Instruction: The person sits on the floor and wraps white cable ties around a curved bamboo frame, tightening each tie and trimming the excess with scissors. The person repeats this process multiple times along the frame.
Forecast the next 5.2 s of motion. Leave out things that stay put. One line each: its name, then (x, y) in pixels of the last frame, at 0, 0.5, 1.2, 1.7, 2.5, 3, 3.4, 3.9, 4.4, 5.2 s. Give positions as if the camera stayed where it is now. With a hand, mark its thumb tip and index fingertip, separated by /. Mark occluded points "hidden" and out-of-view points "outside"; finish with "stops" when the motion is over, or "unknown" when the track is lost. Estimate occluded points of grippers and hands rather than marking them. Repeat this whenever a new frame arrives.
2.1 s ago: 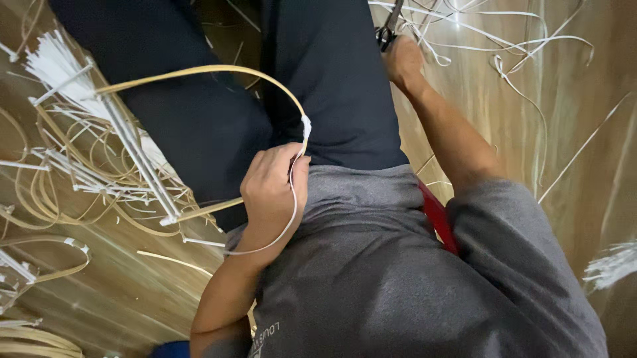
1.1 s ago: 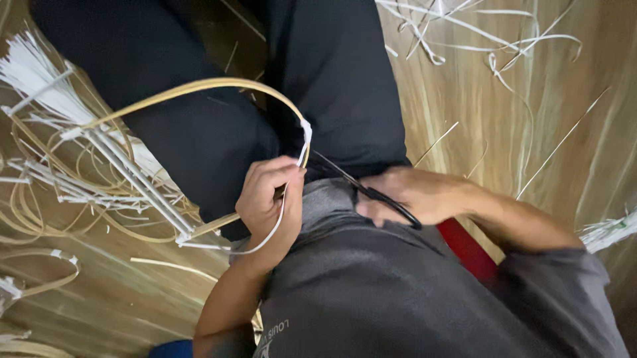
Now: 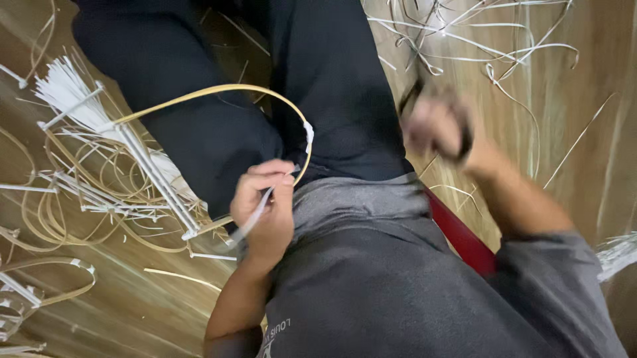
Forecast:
curved bamboo frame with white bindings: (309, 130) (309, 129) (303, 137) (280, 86) (100, 162) (105, 163) (189, 181) (226, 166) (223, 147) (224, 143)
black scissors: (422, 87) (401, 61) (408, 90) stops
white binding strip: (253, 218) (214, 228) (306, 185) (322, 130) (247, 223) (252, 230) (283, 243) (291, 231) (293, 206) (271, 210)
left hand: (290, 176)/(282, 178) (249, 201)/(238, 203) (300, 190)/(300, 187) (271, 139)/(269, 138) (118, 223)/(146, 223) (127, 230)/(159, 227) (184, 252)/(215, 245) (226, 245)/(247, 218) (247, 218)/(256, 213) (224, 210)/(234, 210)
right hand: (404, 103)/(403, 132) (388, 59)/(410, 56) (314, 193)/(297, 170) (348, 143)/(336, 138) (228, 231)/(204, 227) (238, 227)/(215, 223) (286, 237)/(267, 207) (312, 254)/(335, 228) (309, 231)/(321, 211) (285, 237)/(291, 240)

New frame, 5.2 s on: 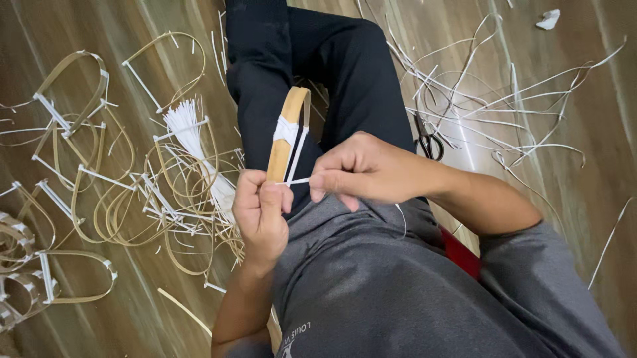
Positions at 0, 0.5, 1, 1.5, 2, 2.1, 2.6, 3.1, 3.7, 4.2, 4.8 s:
curved bamboo frame with white bindings: (286, 131) (284, 137) (289, 137) (297, 139) (296, 139) (298, 140) (307, 143) (275, 149) (311, 149) (357, 132) (295, 143)
white binding strip: (307, 181) (296, 188) (369, 195) (299, 183) (298, 187) (295, 186) (295, 186) (286, 183) (261, 174) (265, 209) (287, 255)
left hand: (269, 182)/(276, 188) (263, 180)/(271, 191) (263, 182)/(273, 192) (274, 181)/(279, 191) (275, 183)/(280, 193) (275, 184)/(281, 193) (282, 184)/(288, 194) (255, 191)/(265, 202) (266, 189)/(287, 195) (318, 201)/(325, 203) (264, 180)/(269, 195)
right hand: (316, 185)/(317, 202) (303, 196)/(306, 202) (296, 189)/(303, 205) (322, 199)/(315, 181) (307, 201)/(304, 184) (303, 198)/(302, 186) (305, 191)/(308, 190) (299, 183)/(294, 182) (263, 172)/(255, 160) (304, 215)/(280, 192) (312, 242)/(301, 232)

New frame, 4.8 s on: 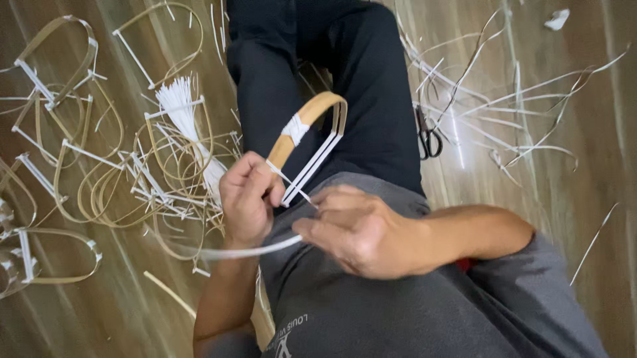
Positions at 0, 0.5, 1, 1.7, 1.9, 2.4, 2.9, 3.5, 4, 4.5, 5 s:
curved bamboo frame with white bindings: (296, 129) (310, 129) (273, 115) (339, 162) (343, 168) (318, 137) (292, 118) (226, 104) (299, 114) (286, 141) (294, 136)
white binding strip: (284, 245) (313, 173) (326, 132) (267, 185) (267, 192) (252, 168) (284, 245) (288, 158) (298, 169) (266, 190) (270, 185)
left hand: (262, 166)/(266, 182) (279, 165)/(281, 178) (247, 164)/(249, 177) (302, 199)/(309, 211) (300, 204)/(310, 210) (287, 191)/(299, 191) (303, 183)/(288, 172) (214, 160)/(225, 176) (281, 165)/(281, 181) (273, 194)/(271, 210) (276, 190)/(280, 206)
right hand: (311, 233)/(300, 221) (315, 189)/(309, 179) (330, 210)/(322, 159) (267, 174)/(259, 177) (262, 185)/(255, 183) (282, 169)/(270, 142) (287, 223)/(267, 207) (309, 197)/(299, 181) (305, 187)/(300, 166) (311, 161)/(304, 139) (292, 172)/(286, 172)

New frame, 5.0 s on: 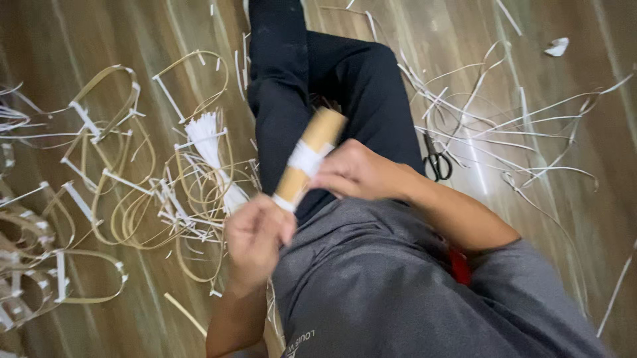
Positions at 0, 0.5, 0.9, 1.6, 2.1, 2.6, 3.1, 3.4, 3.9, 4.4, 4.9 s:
curved bamboo frame with white bindings: (306, 159) (311, 149) (343, 135) (302, 138) (209, 120) (363, 183) (321, 147) (314, 125) (307, 128) (271, 143) (240, 145)
white binding strip: (284, 204) (263, 187) (264, 205) (302, 221) (248, 168) (303, 195) (266, 188) (297, 167) (249, 228) (286, 195) (260, 187)
left hand: (289, 209)/(292, 224) (285, 200)/(294, 199) (330, 200)/(322, 194) (289, 189)/(283, 196) (215, 166)/(225, 184) (301, 218)/(301, 221) (292, 199)/(297, 193) (294, 187)/(298, 175) (298, 192)/(295, 179) (249, 196)/(262, 199) (230, 192)/(228, 189)
right hand: (303, 192)/(298, 191) (300, 180)/(281, 154) (303, 211)/(283, 194) (314, 217)/(305, 204) (335, 225)/(328, 197) (305, 197)/(300, 186) (317, 191)/(307, 166) (304, 244)/(286, 233) (281, 220)/(255, 205) (307, 211)/(299, 204) (288, 204)/(282, 197)

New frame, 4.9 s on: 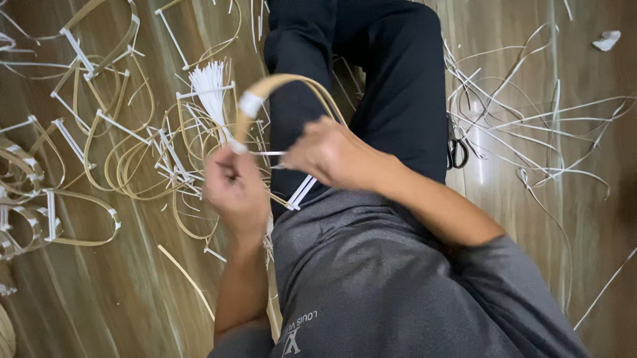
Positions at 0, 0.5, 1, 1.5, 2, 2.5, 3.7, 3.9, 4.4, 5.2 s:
curved bamboo frame with white bindings: (251, 103) (279, 110) (315, 160) (322, 155) (323, 150) (319, 150) (320, 158) (320, 158) (307, 160) (300, 178)
white binding strip: (269, 153) (313, 147) (350, 179) (356, 201) (317, 175) (328, 168) (334, 191) (337, 192) (337, 152) (308, 190)
left hand: (236, 154)/(234, 150) (289, 143)/(288, 121) (319, 173)/(308, 141) (337, 181)/(334, 174) (310, 188)/(309, 181) (326, 191)/(323, 182) (327, 175)/(316, 164) (327, 177)/(318, 174) (299, 171)/(290, 163) (268, 185)/(274, 187)
right hand: (297, 176)/(291, 167) (331, 137)/(316, 111) (337, 168)/(317, 157) (335, 171)/(320, 159) (336, 168)/(321, 157) (334, 171)/(318, 154) (337, 176)/(316, 142) (336, 177)/(315, 143) (324, 176)/(307, 132) (306, 196)/(302, 199)

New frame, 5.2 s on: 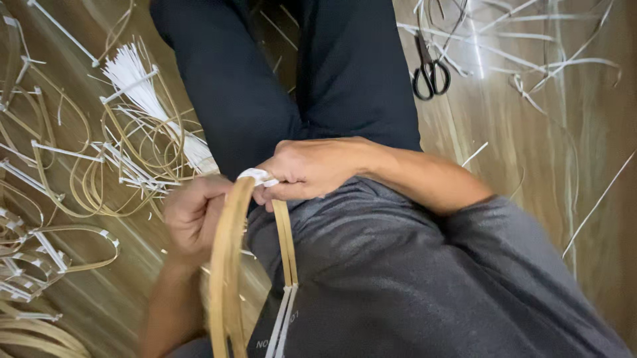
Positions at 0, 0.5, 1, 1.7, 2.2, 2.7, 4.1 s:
curved bamboo frame with white bindings: (253, 178) (231, 170) (10, 123) outside (66, 113) (142, 103) (154, 72)
black scissors: (427, 66) (427, 66) (427, 66) (425, 64) (467, 57) (231, 137) (225, 153)
white binding strip: (270, 183) (175, 186) (126, 205) (29, 241) (148, 71) (157, 69) (152, 155)
left hand: (224, 192)/(230, 193) (124, 182)/(131, 167) (90, 228)/(113, 215) (84, 251)/(75, 244) (126, 203)/(147, 202) (164, 185)/(188, 182) (142, 184)/(167, 176)
right hand: (265, 197)/(263, 200) (251, 191)/(248, 191) (352, 36)/(344, 26) (402, 79)/(434, 61) (442, 72)/(453, 63) (253, 156)/(236, 118) (254, 173)/(269, 148)

